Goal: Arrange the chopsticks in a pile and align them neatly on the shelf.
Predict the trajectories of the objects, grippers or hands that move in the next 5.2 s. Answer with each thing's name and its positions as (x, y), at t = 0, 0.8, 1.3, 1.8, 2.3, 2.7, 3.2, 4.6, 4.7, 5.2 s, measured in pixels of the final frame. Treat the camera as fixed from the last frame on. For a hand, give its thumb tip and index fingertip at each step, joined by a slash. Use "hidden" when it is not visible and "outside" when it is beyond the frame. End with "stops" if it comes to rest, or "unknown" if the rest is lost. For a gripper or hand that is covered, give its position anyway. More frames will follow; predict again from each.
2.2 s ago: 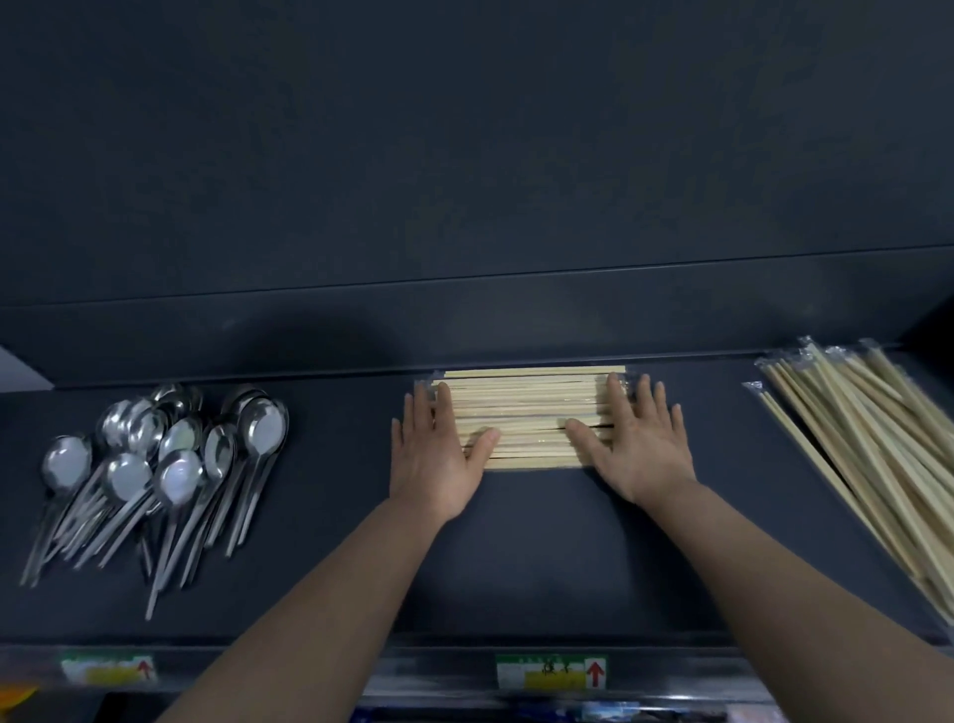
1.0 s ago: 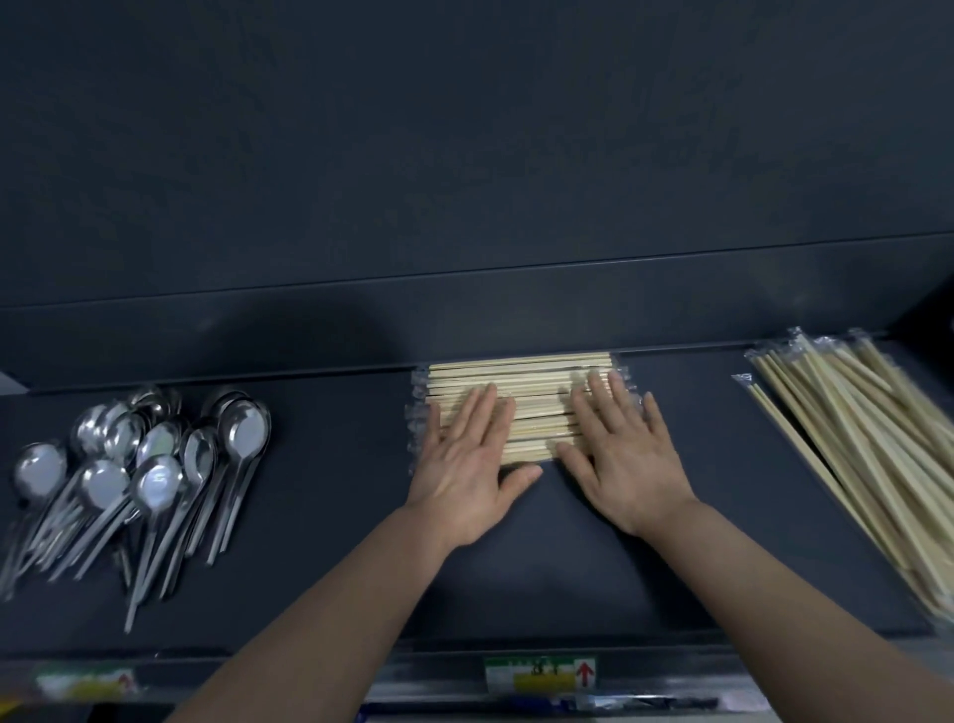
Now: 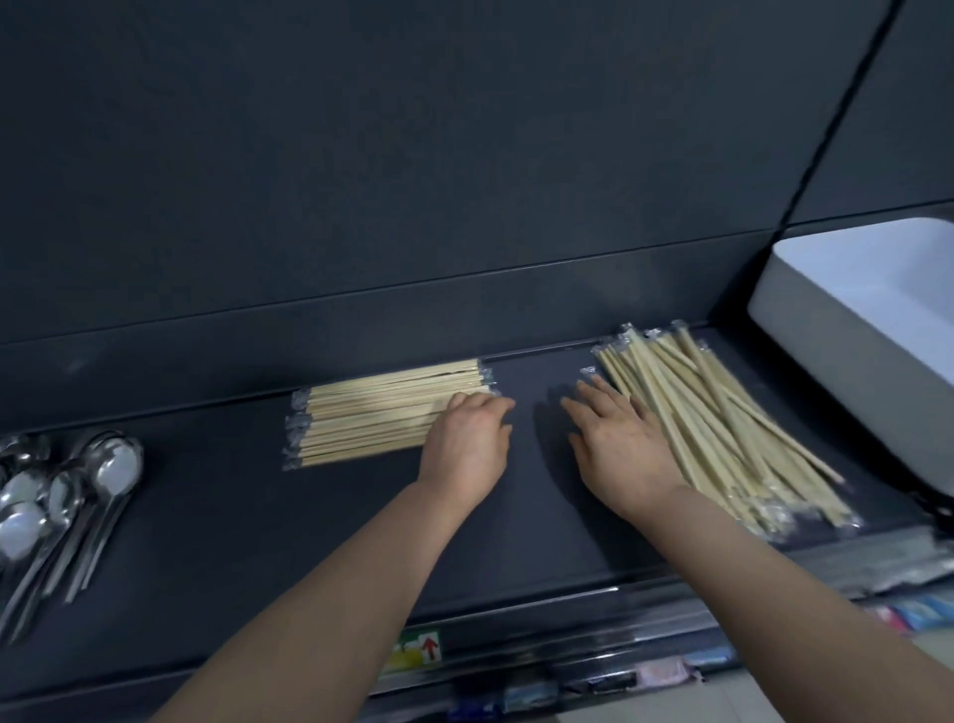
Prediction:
bundle of wrapped chopsticks: hidden (686, 408) (646, 342) (627, 350) (479, 398) (415, 475) (397, 472) hidden hidden hidden
left hand: (506, 419)/(513, 391) (707, 396)/(678, 403) (660, 333)/(649, 330) (673, 343)/(658, 324) (496, 371)/(494, 369) (376, 472)/(338, 420) (376, 483)/(370, 434) (552, 441)/(567, 428) (597, 438)/(608, 425) (669, 421)/(658, 406)
right hand: (575, 426)/(563, 389) (741, 427)/(738, 371) (678, 403)/(693, 341) (603, 425)/(611, 408) (545, 442)/(541, 418) (433, 484)/(430, 446) (431, 473)/(425, 425) (648, 456)/(630, 428) (692, 447)/(679, 415) (752, 422)/(748, 404)

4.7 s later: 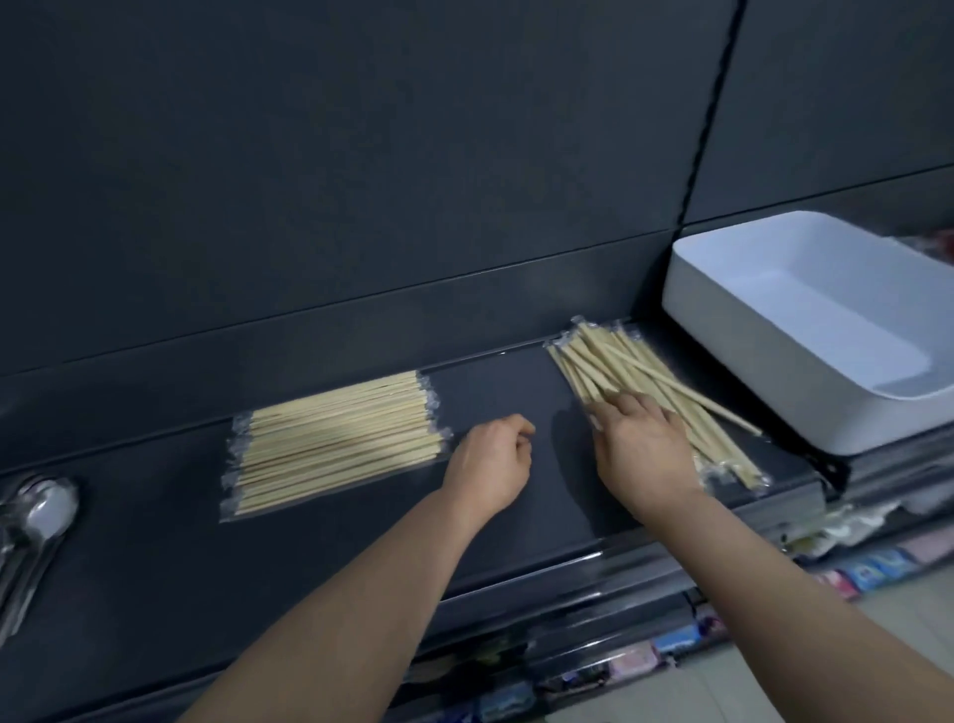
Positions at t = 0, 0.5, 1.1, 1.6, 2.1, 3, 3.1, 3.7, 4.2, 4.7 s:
bundle of wrapped chopsticks: hidden (639, 393) (598, 340) (550, 344) (507, 349) (336, 519) (337, 511) hidden hidden hidden
left hand: (519, 433)/(531, 420) (586, 412)/(579, 399) (620, 320)/(602, 334) (582, 324)/(565, 301) (518, 324)/(508, 300) (322, 533)/(303, 474) (318, 521)/(301, 466) (312, 515)/(306, 464) (333, 525)/(313, 467) (451, 452)/(468, 432)
right hand: (603, 432)/(593, 405) (657, 405)/(655, 389) (628, 387)/(620, 363) (544, 400)/(540, 372) (530, 416)/(531, 405) (355, 522)/(363, 457) (365, 509)/(369, 452) (381, 489)/(381, 437) (390, 486)/(384, 438) (539, 462)/(522, 428)

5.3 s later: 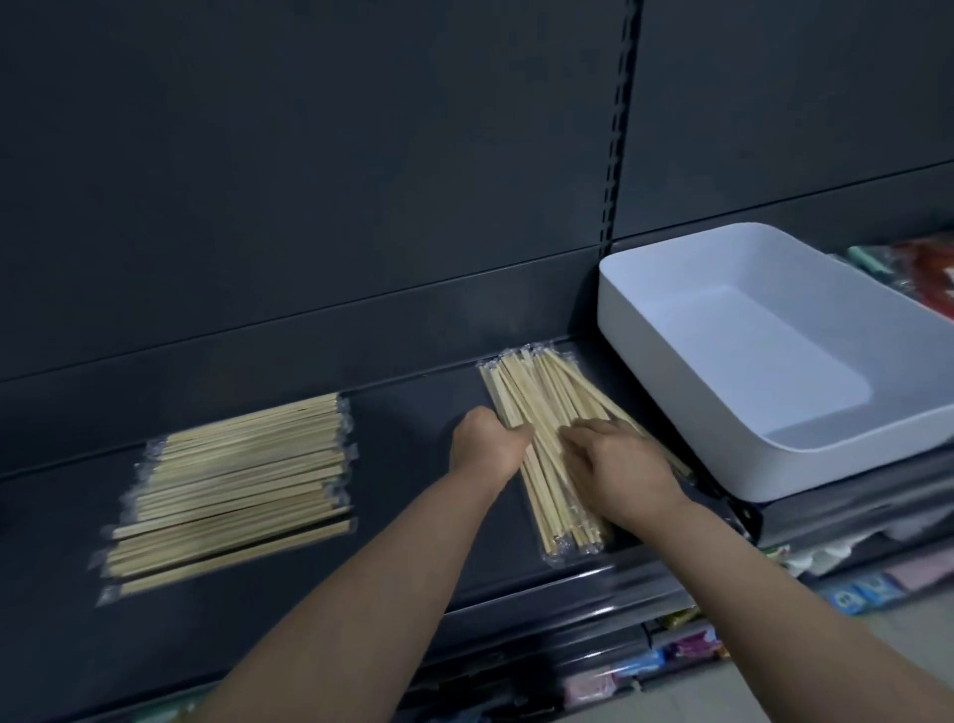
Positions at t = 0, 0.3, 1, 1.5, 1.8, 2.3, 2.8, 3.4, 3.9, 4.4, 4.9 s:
bundle of wrapped chopsticks: (534, 449) (547, 442) (456, 342) (444, 386) (295, 446) (210, 578) (211, 600) hidden hidden hidden hidden
left hand: (528, 423)/(502, 428) (554, 413)/(531, 425) (487, 348)/(471, 330) (474, 372)/(457, 356) (297, 413)/(293, 415) (132, 593)/(94, 560) (201, 607)/(202, 536) (221, 559)/(214, 497) (158, 523)/(98, 498) stops
right hand: (568, 448)/(564, 448) (575, 448)/(559, 424) (453, 434)/(450, 416) (443, 455)/(443, 427) (373, 489)/(372, 481) (244, 592)/(227, 537) (221, 618)/(232, 537) (248, 545)/(244, 490) (232, 520)/(312, 433) (267, 483)/(323, 427) (274, 484)/(327, 440)

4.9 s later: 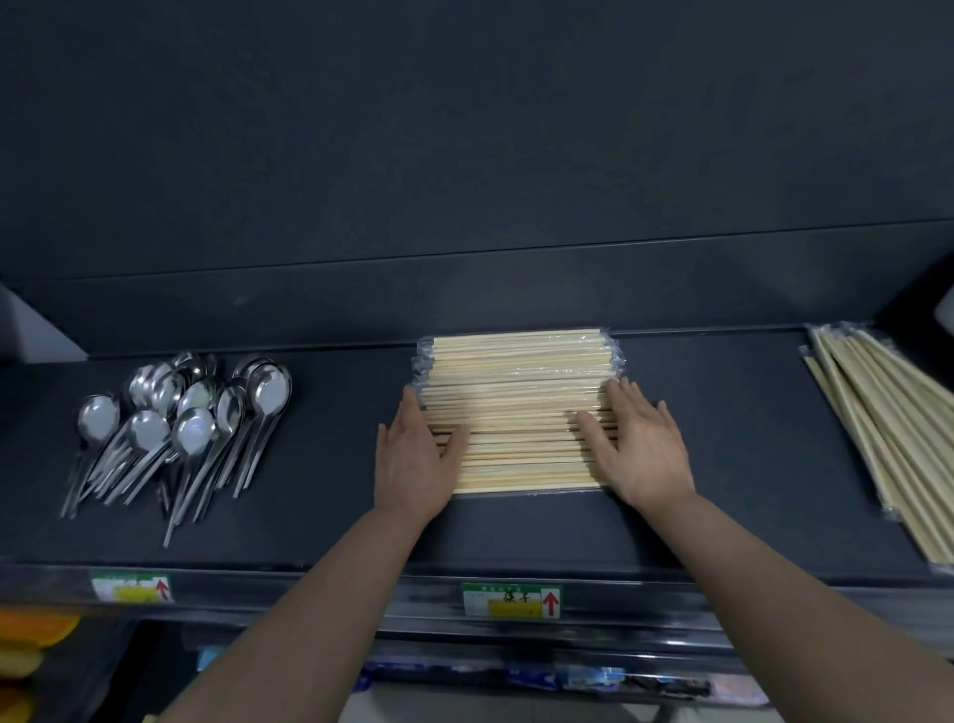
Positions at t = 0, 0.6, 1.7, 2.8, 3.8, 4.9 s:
bundle of wrapped chopsticks: hidden hidden hidden (829, 373) (879, 324) (564, 442)
left hand: (463, 418)/(406, 381) (418, 428)/(384, 390) (800, 426)/(795, 402) (854, 372)/(827, 371) outside/(948, 290) (520, 405)/(449, 378)
right hand: (582, 409)/(612, 378) (601, 419)/(638, 379) (936, 443)/(921, 413) outside (827, 387)/(842, 327) (639, 478)/(607, 439)

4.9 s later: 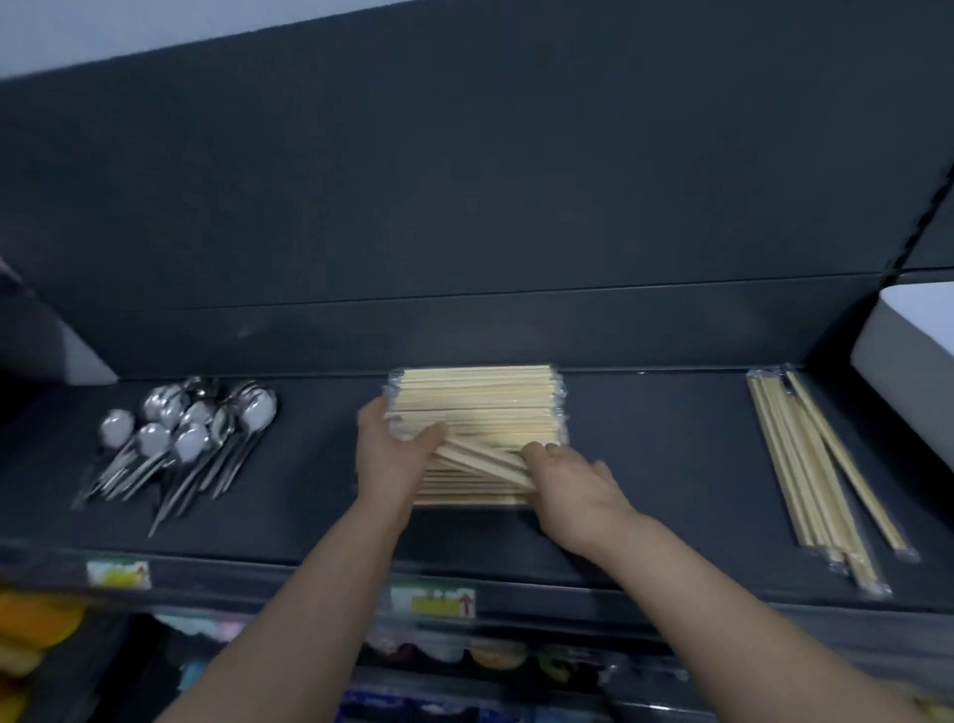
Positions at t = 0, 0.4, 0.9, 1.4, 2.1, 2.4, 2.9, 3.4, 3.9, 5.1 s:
row of wrapped wooden chopsticks: (475, 419) (475, 419) (461, 442) stops
bundle of wrapped chopsticks: (486, 459) (434, 510) (450, 510) hidden hidden hidden hidden hidden hidden hidden
bundle of wrapped chopsticks: (818, 471) (818, 471) (818, 471) (818, 471) (818, 471) (807, 458) (736, 463) (709, 439) (769, 329) (612, 416)
left hand: (447, 424)/(393, 401) (401, 516)/(385, 483) (414, 517)/(431, 469) (393, 497)/(432, 451) (587, 475)/(608, 458) (694, 477)/(698, 450) (777, 465)/(706, 421) (717, 466)/(697, 454) (795, 356)/(791, 338) (622, 381)/(563, 379)
right hand: (549, 493)/(525, 458) (463, 538)/(466, 476) (487, 518)/(484, 466) (517, 508)/(485, 449) (682, 497)/(665, 452) (763, 492)/(823, 455) (846, 504)/(805, 456) (837, 499)/(803, 467) (734, 439)/(724, 420) (692, 473)/(683, 456)

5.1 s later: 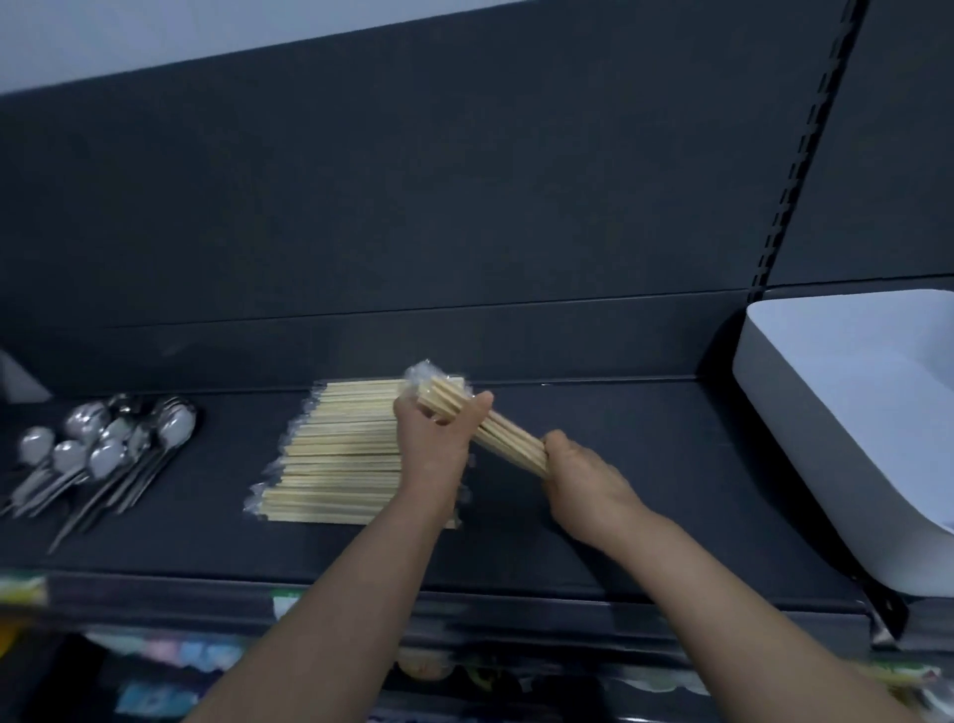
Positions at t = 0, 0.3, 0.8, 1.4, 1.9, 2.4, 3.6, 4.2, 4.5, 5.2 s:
row of wrapped wooden chopsticks: (359, 452) (359, 452) (359, 452) (359, 452) (364, 472) (380, 473) (376, 476) (382, 479) stops
bundle of wrapped chopsticks: (489, 426) (375, 492) (316, 528) (327, 546) hidden hidden hidden hidden hidden hidden
left hand: (488, 394)/(445, 392) (336, 464)/(315, 444) (279, 541)/(271, 505) (282, 524)/(300, 519) (294, 516)/(304, 474) (299, 483)/(267, 450) (262, 491)/(270, 459) (290, 459)/(279, 431) (297, 446)/(285, 418) (300, 427)/(277, 408)
right hand: (558, 479)/(547, 464) (458, 518)/(426, 486) (350, 554)/(357, 493) (357, 539)/(371, 511) (372, 531)/(392, 490) (391, 472)/(457, 439) (405, 483)/(426, 440) (399, 458)/(443, 417) (399, 451)/(445, 413) (407, 432)/(457, 399)

